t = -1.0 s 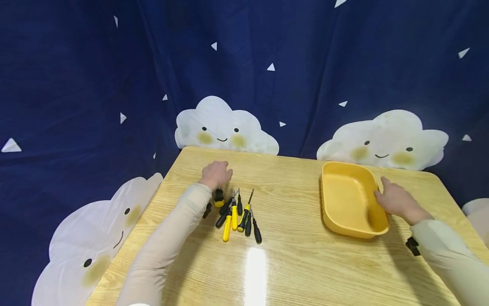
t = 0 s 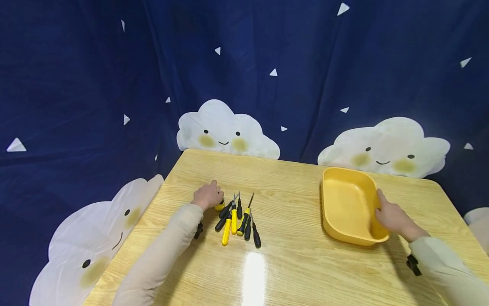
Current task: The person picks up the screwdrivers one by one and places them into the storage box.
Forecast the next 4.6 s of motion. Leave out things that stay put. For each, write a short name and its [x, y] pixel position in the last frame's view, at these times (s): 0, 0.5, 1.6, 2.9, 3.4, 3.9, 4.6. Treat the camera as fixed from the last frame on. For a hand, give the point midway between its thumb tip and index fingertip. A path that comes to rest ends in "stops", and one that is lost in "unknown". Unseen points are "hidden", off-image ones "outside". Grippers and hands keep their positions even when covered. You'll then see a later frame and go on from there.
yellow plastic storage box: [353, 207] [353, 206] [353, 206] [352, 206] [349, 207] [342, 209] [332, 210]
stubby black and yellow screwdriver: [220, 205] [221, 196] hidden [267, 187] [292, 192] [304, 199] [311, 199]
left hand: [221, 188] [224, 192] [223, 194] [273, 175] [299, 182] [312, 188] [317, 186]
right hand: [380, 197] [380, 198] [380, 199] [379, 199] [376, 200] [370, 201] [358, 202]

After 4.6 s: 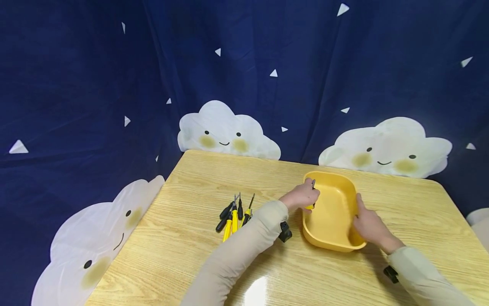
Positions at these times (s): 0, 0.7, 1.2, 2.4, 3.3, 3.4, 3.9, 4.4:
yellow plastic storage box: [332, 211] [329, 212] [329, 213] [328, 215] [328, 215] [328, 214] [323, 213] [320, 212]
stubby black and yellow screwdriver: [312, 199] [321, 196] [328, 202] [330, 209] [324, 208] stops
left hand: [317, 187] [326, 182] [332, 190] [334, 199] [334, 194] [335, 192] [323, 179] [275, 181]
right hand: [359, 202] [354, 203] [354, 203] [353, 204] [353, 203] [353, 204] [350, 203] [348, 203]

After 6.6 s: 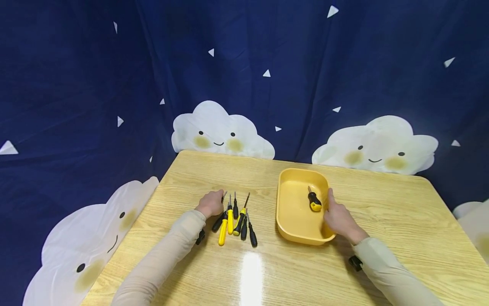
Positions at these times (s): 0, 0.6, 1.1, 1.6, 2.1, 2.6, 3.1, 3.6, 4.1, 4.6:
small black screwdriver: [222, 200] [218, 193] [223, 187] [236, 190] [264, 184] [282, 184] [294, 188] [297, 190] [299, 193] [301, 199]
left hand: [223, 202] [221, 194] [228, 188] [243, 179] [270, 175] [287, 176] [299, 181] [303, 183] [305, 188] [305, 188]

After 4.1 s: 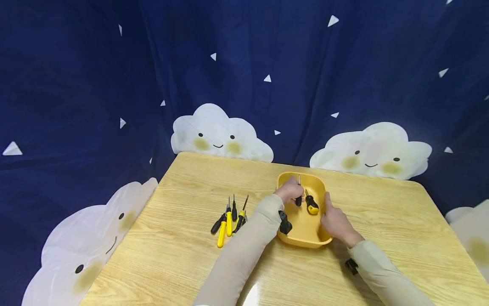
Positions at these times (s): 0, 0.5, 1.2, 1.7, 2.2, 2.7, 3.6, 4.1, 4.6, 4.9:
small black screwdriver: [298, 196] [299, 202] [305, 207] stops
left hand: [303, 191] [303, 191] [305, 199] [311, 186] [288, 177] [265, 183] [235, 201] [228, 213] [227, 214] [224, 217]

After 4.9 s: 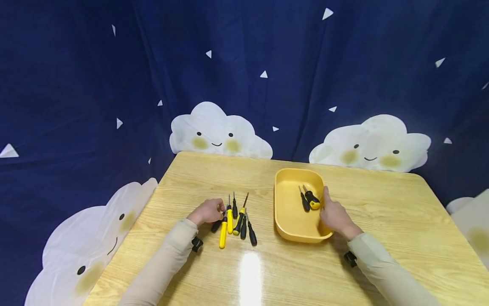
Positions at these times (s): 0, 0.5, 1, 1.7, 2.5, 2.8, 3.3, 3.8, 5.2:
black screwdriver: [216, 225] [213, 224] [212, 212] [213, 205] [239, 194] [250, 194] [270, 195] [288, 194] [299, 198]
left hand: [225, 215] [222, 212] [220, 203] [223, 194] [248, 184] [258, 184] [277, 185] [293, 184] [302, 190]

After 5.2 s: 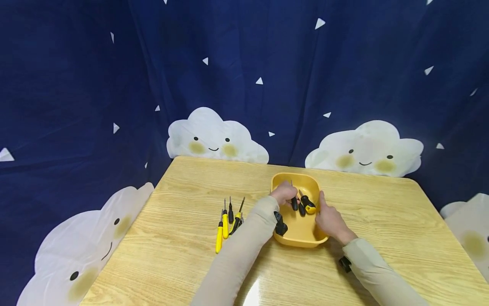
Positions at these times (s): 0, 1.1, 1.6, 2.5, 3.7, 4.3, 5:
left hand: [298, 194] [294, 191] [297, 195] [293, 185] [251, 189] [234, 204] [222, 228]

